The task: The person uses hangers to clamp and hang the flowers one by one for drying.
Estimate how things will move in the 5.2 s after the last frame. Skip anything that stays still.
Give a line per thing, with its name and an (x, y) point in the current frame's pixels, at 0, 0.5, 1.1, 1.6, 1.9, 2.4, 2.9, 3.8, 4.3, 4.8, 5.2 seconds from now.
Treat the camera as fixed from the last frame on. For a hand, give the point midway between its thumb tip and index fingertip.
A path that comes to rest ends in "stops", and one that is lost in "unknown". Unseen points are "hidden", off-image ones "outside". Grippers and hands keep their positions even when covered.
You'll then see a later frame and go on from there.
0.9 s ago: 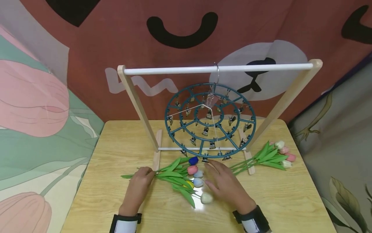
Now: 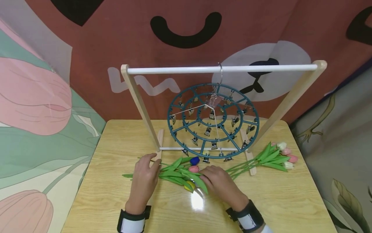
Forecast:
white tulip: (183, 171) (180, 165) (175, 162) (171, 159) (170, 158) (170, 155) (172, 154) (174, 153) (175, 151) stops
left hand: (162, 164) (174, 165) (186, 164) (181, 162) (180, 162) (181, 159) (183, 158) (185, 157) stops
right hand: (200, 177) (198, 172) (192, 168) (188, 160) (184, 153) (183, 151) (183, 152) (183, 152) (184, 152) (184, 151) (184, 148)

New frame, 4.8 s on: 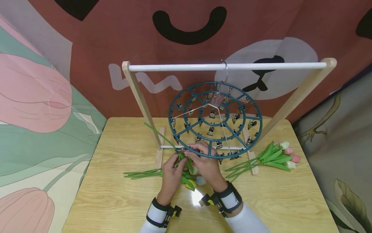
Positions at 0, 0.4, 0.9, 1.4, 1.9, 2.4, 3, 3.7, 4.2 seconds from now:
white tulip: (176, 150) (176, 148) (175, 148) (176, 147) (176, 143) stops
pink tulip: hidden hidden hidden hidden (172, 170) (172, 170) (172, 170) (171, 169) (183, 170)
left hand: (188, 157) (188, 156) (185, 153) (186, 151) (184, 149) (176, 152) (162, 168) (158, 173) (172, 174)
right hand: (187, 150) (186, 147) (198, 158) (210, 156) (219, 156) (229, 155) (238, 156) (240, 162) (227, 166)

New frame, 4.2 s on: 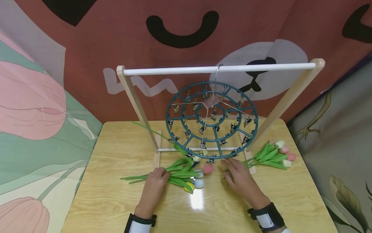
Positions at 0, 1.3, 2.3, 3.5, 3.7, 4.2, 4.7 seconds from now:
pink tulip: (180, 173) (190, 171) (180, 161) (181, 154) stops
left hand: (169, 177) (196, 179) (193, 165) (191, 165) (190, 164) stops
right hand: (225, 167) (217, 174) (199, 172) (186, 153) (188, 153) (192, 154) (193, 155)

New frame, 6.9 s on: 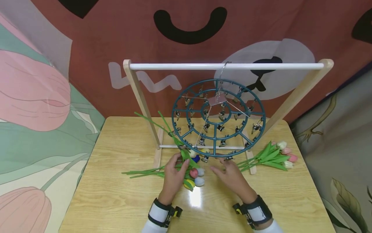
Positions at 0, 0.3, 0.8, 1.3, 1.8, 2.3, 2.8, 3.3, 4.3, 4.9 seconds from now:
light blue tulip: (177, 177) (177, 177) (177, 177) (177, 177) (175, 175) (181, 173) (191, 175) (193, 174) (190, 161) (190, 158)
left hand: (190, 158) (184, 156) (165, 167) (158, 171) (159, 172) (164, 174) (179, 177) (184, 174) (202, 167) (199, 163)
right hand: (215, 162) (223, 161) (234, 162) (233, 164) (226, 168) (221, 169) (210, 178) (209, 178) (203, 168) (203, 155)

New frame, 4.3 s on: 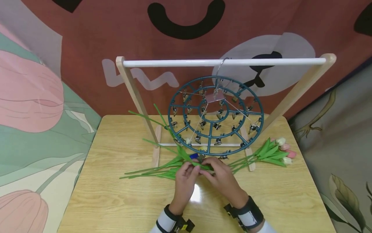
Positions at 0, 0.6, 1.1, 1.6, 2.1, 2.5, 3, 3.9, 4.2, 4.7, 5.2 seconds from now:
light blue tulip: (188, 161) (187, 159) (189, 157) (188, 157) (186, 155) (186, 156) (188, 155) (186, 155) (185, 154) (192, 154) (192, 154)
left hand: (201, 166) (198, 162) (199, 161) (198, 160) (197, 158) (198, 159) (199, 159) (197, 157) (196, 156) (190, 160) (161, 170)
right hand: (202, 167) (202, 154) (204, 155) (202, 156) (201, 157) (202, 157) (202, 158) (212, 164) (223, 163) (234, 163) (242, 163)

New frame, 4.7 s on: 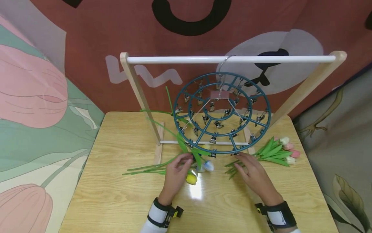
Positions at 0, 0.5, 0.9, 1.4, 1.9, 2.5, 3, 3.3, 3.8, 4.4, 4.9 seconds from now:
light blue tulip: (173, 167) (173, 167) (173, 167) (173, 167) (176, 168) (186, 169) (207, 176) (213, 180) (215, 191) (218, 188) (213, 174)
left hand: (192, 158) (163, 168) (159, 169) (158, 169) (162, 169) (178, 172) (185, 177) (184, 178) (183, 178) (182, 179) (187, 177)
right hand: (237, 161) (245, 162) (246, 164) (242, 168) (234, 169) (231, 168) (231, 180) (238, 182) (239, 190) (237, 193) (234, 182)

